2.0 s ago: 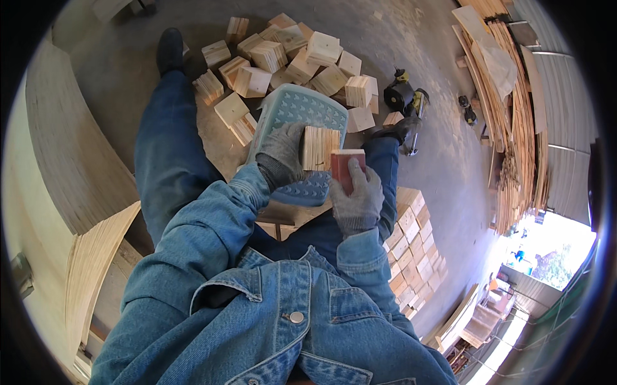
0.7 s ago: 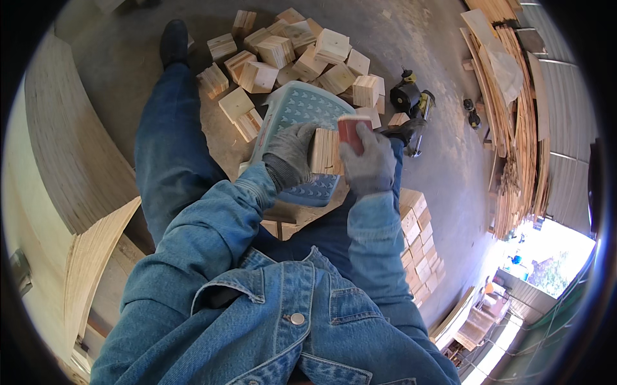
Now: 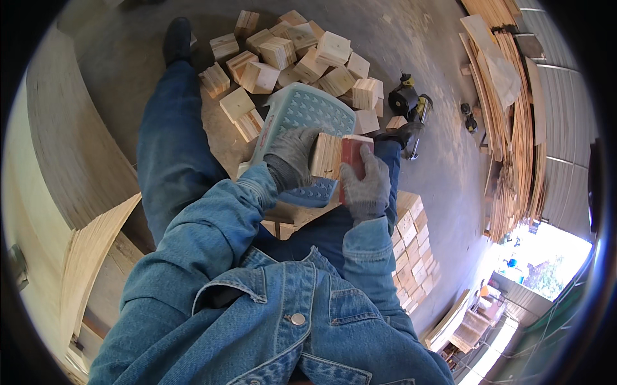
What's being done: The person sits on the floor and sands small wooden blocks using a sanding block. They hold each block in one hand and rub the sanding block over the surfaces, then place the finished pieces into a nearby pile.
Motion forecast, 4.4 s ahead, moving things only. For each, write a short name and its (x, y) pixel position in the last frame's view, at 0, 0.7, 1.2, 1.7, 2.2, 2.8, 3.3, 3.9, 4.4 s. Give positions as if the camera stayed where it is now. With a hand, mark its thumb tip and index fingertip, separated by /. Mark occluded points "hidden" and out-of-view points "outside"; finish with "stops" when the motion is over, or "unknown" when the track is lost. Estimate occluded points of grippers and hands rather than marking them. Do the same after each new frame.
red sanding block: (355, 164) (349, 128) (374, 144) (353, 131) (356, 163) (357, 114) (355, 177) (354, 116) (338, 175)
right hand: (343, 167)/(363, 148) (342, 125)/(355, 111) (367, 136)/(383, 126) (341, 142)/(362, 123) (339, 173)/(362, 151) (344, 123)/(364, 107) (339, 185)/(364, 165) (339, 127)/(359, 108) (324, 187)/(344, 162)

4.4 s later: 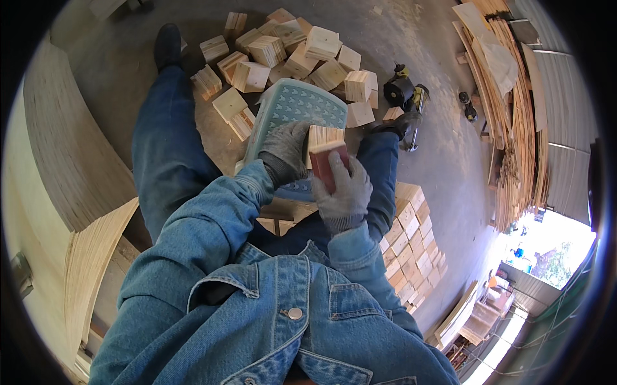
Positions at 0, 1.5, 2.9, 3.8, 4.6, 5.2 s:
red sanding block: (330, 167) (328, 139) (336, 141) (329, 143) (324, 179) (355, 151)
right hand: (316, 179)/(335, 153) (314, 154)/(333, 127) (323, 154)/(341, 129) (318, 159)/(336, 133) (313, 198)/(328, 170) (345, 149)/(365, 133)

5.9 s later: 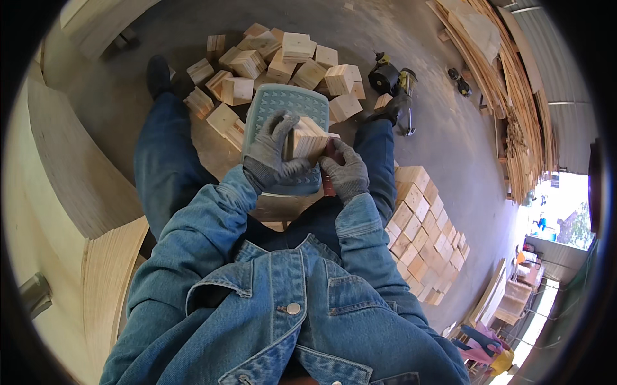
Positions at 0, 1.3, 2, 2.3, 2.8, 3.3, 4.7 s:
layered wooden block: (307, 140) (297, 128) (296, 128) (305, 134) (307, 142) (304, 144) (297, 133)
red sanding block: (331, 162) (317, 120) (311, 113) (341, 136) (328, 136) (318, 140) (325, 124)
left hand: (305, 169)/(292, 114) (310, 147)/(285, 110) (307, 152)/(284, 110) (308, 151)/(283, 110) (308, 165)/(292, 116) (307, 167)/(291, 117) (297, 154)/(281, 112)
right hand: (321, 161)/(336, 143) (307, 144)/(322, 112) (304, 139)/(316, 106) (333, 156)/(343, 127) (323, 149)/(329, 120) (315, 152)/(321, 122) (316, 140)/(330, 116)

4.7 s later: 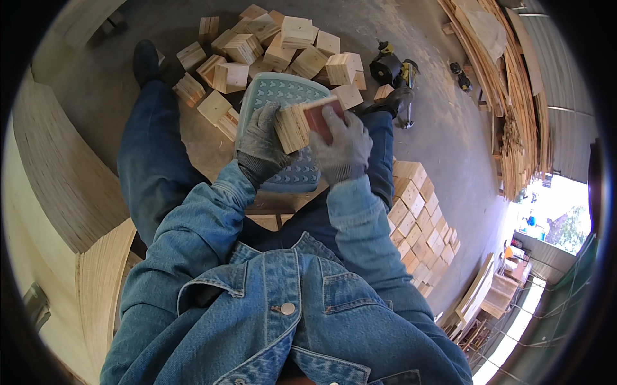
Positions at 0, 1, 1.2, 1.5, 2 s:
red sanding block: (326, 119) (323, 103) (335, 142) (331, 140) (333, 147)
right hand: (315, 137)/(331, 111) (311, 119)/(326, 94) (322, 159)/(339, 133) (320, 156)/(333, 131) (316, 164)/(332, 136)

